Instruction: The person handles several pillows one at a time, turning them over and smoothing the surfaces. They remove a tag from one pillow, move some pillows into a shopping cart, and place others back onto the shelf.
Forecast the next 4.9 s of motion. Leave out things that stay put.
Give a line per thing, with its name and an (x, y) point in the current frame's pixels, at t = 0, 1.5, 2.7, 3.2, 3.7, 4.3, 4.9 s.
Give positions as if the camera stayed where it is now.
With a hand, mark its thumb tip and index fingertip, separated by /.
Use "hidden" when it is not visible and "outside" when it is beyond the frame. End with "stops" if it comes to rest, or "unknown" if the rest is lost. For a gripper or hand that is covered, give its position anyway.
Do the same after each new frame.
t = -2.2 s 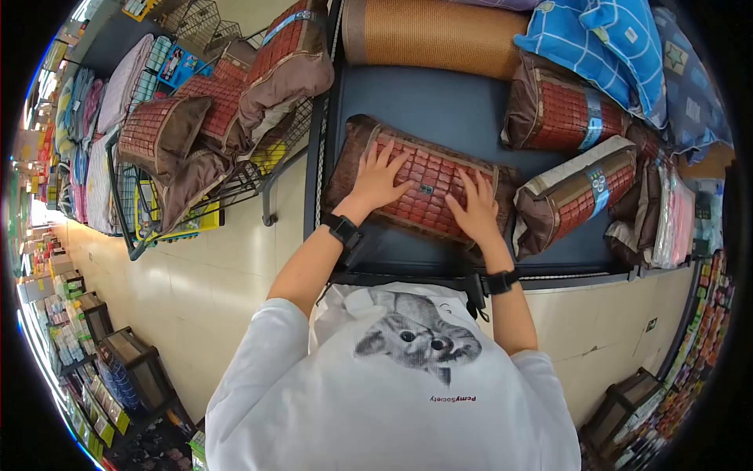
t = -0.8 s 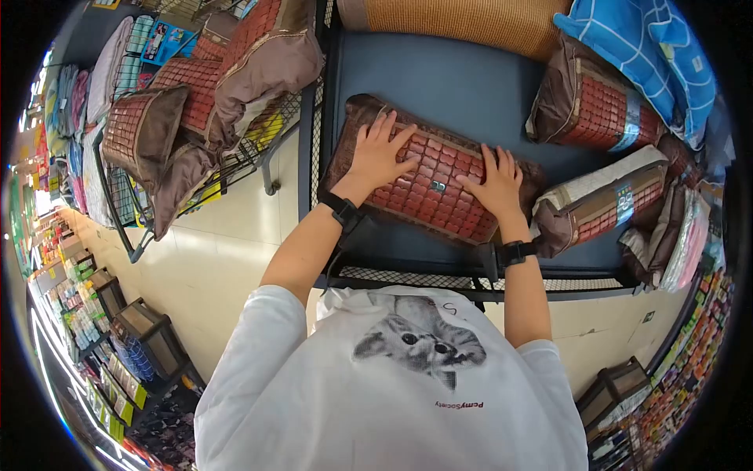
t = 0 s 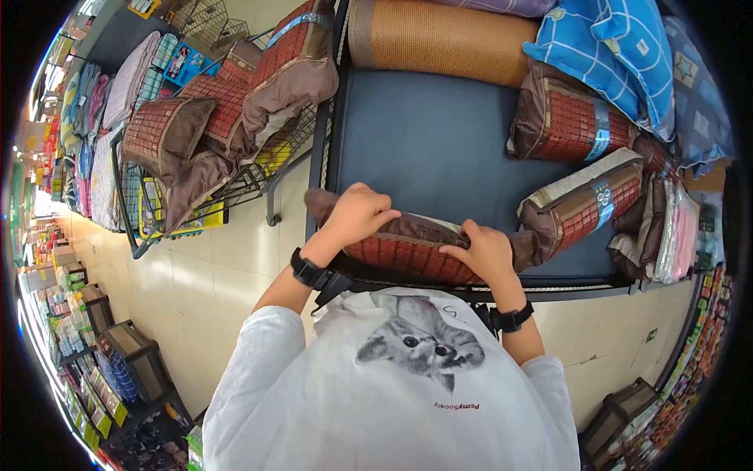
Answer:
brown pillow with red bamboo tiles and beige back: (414, 245) (418, 235) (395, 242) (394, 242) (389, 245) (404, 241) (413, 238)
left hand: (398, 214)/(379, 215) (410, 239)/(417, 201) (338, 235)/(335, 216) (339, 236)/(336, 217) (339, 238)/(336, 220) (333, 239)/(332, 217) (349, 225)/(347, 218)
right hand: (443, 251)/(468, 235) (438, 236)/(449, 202) (445, 238)/(452, 211) (444, 240)/(451, 213) unknown

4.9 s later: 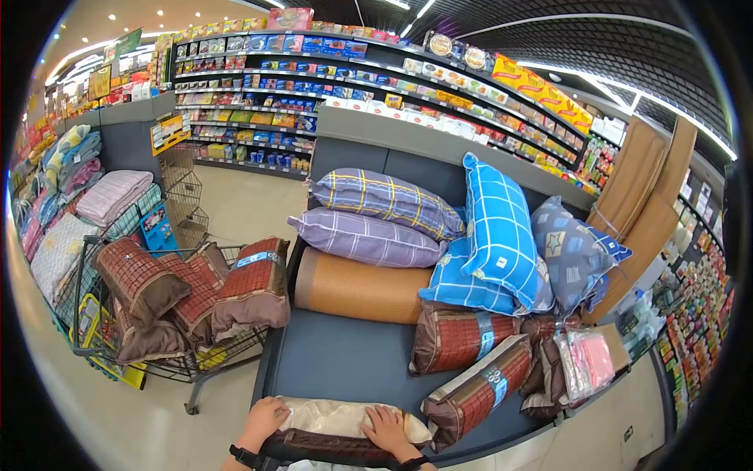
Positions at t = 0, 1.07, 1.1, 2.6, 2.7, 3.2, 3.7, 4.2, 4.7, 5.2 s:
brown pillow with red bamboo tiles and beige back: (339, 429) (339, 419) (339, 418) (322, 415) (322, 415) (321, 415) (321, 416) (312, 421) (306, 430) (348, 394)
left hand: (289, 414)/(287, 410) (301, 413)/(292, 394) (302, 409)/(293, 391) (304, 401)/(293, 382) (304, 402)/(295, 382) (304, 402)/(294, 383) (305, 402)/(295, 382) (286, 410)/(281, 396) (309, 410)/(309, 401) (270, 383)/(257, 354)
right hand: (363, 427)/(370, 410) (364, 410)/(369, 396) (364, 408)/(369, 394) (322, 429)/(324, 395) (324, 428)/(326, 395) (324, 428)/(327, 396) (324, 429)/(326, 396) (347, 427)/(352, 402) (312, 410)/(313, 377) (387, 384)/(390, 373)

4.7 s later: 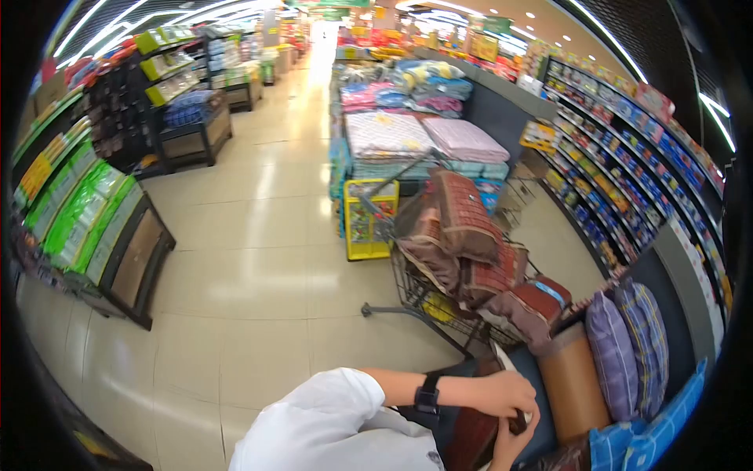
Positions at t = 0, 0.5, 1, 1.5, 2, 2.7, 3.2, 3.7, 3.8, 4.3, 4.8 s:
brown pillow with red bamboo tiles and beige back: (482, 422) (517, 432) (514, 431) (521, 459) (512, 463) (524, 448) (500, 462) (515, 453) stops
left hand: (512, 414)/(523, 410) (516, 376)/(533, 353) (531, 410)/(551, 399) (536, 420)/(562, 391) (533, 420)/(538, 418) (524, 434)/(539, 414) (480, 450)/(517, 431) (498, 441)/(526, 417) (502, 440)/(532, 410) (514, 434)/(535, 415) (505, 430)/(526, 413)
right hand: (500, 416)/(529, 400) (540, 452)/(546, 448) (531, 452)/(558, 441) outside outside (525, 466)/outside outside outside/(527, 470) outside/(525, 466) outside outside

